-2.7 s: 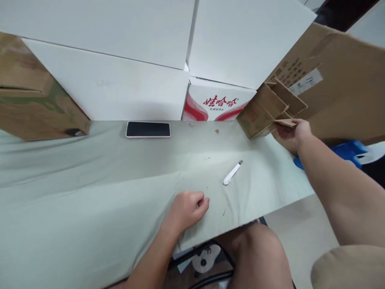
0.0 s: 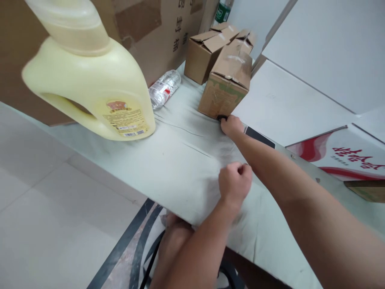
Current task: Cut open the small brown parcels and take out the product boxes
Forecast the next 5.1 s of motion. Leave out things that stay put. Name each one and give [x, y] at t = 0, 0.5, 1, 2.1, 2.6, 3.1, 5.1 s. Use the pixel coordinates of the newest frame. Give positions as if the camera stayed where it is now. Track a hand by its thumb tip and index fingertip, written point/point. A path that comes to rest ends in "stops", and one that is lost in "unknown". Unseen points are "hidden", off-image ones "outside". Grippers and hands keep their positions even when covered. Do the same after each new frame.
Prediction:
brown parcel with green print: hidden [255, 155] [333, 225] outside outside outside outside
white utility knife: [324, 234] [324, 234] [324, 234] hidden hidden outside hidden
left hand: [244, 168]/[240, 178] [193, 154]/[195, 155] [300, 186]/[289, 163] [337, 229]/[321, 194] [346, 228]/[321, 192] [349, 230]/[325, 194] [331, 212]/[299, 198]

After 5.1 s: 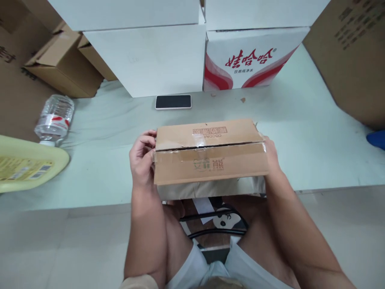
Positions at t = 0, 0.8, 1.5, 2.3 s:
brown parcel with green print: [211, 151] [214, 165] [195, 169] [81, 214]
light blue product box: hidden [209, 161] [209, 161] [228, 173]
left hand: [158, 147]/[154, 148] [166, 161]/[190, 162] [137, 195]/[160, 183] [147, 195]/[138, 207]
right hand: [249, 141]/[248, 142] [255, 184]/[230, 163] [286, 168]/[276, 180] [169, 177]/[172, 178]

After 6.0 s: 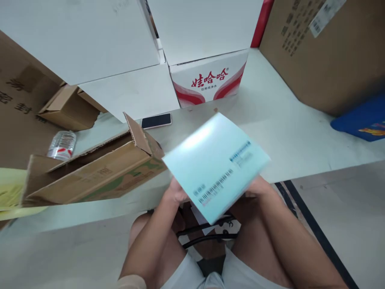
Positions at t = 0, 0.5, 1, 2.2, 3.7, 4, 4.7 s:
brown parcel with green print: [99, 169] [99, 169] [99, 169] [99, 169] [97, 177] [114, 165] [256, 101]
light blue product box: [217, 166] [210, 147] [200, 121] [266, 88] [237, 79] stops

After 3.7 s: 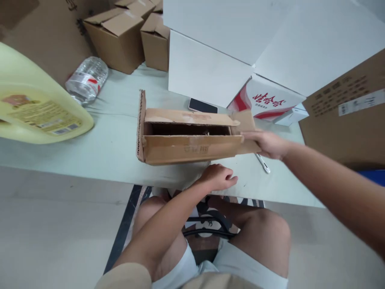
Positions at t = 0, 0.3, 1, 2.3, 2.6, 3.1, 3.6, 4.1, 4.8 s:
brown parcel with green print: [192, 136] [230, 136] [330, 143] [301, 113] stops
small plain brown parcel: [115, 40] [115, 40] [115, 40] [115, 40] [115, 40] [126, 49] [133, 53] [170, 108] [199, 157]
left hand: [235, 179]/[226, 184] [236, 197]/[228, 199] [237, 183]/[228, 187] [241, 187]/[230, 184] [243, 179]/[229, 179] [222, 167]/[205, 168] [214, 159]/[198, 164] [159, 140]/[165, 149] [212, 153]/[205, 131]
right hand: [238, 135]/[235, 131] [278, 153]/[274, 148] [360, 166]/[359, 162] unknown

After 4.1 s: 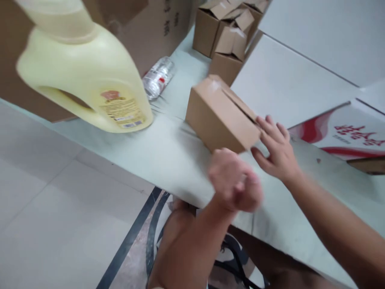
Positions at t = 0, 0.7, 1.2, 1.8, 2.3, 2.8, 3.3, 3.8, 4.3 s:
white utility knife: hidden [328, 203] [355, 202] [382, 219] outside outside outside outside hidden
small plain brown parcel: [221, 115] [264, 184] [266, 183] [288, 192] [320, 204] [326, 207] [329, 206] [330, 207] [335, 209]
left hand: [249, 172]/[245, 181] [290, 195]/[281, 160] [294, 187]/[273, 161] [307, 221]/[280, 166] [308, 236]/[305, 177] [313, 216]/[304, 186] [314, 218]/[304, 189] [314, 219]/[301, 187] [316, 221]/[305, 188]
right hand: [251, 150]/[247, 133] [324, 209]/[324, 205] [346, 209]/[338, 208] outside/[375, 210] outside unknown

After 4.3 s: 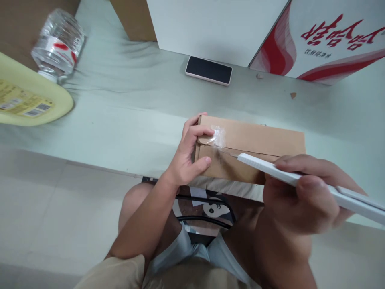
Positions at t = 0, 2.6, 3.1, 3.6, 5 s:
white utility knife: hidden [317, 184] [340, 148] stops
small plain brown parcel: [250, 150] [249, 149] [250, 150] [261, 159] [289, 176]

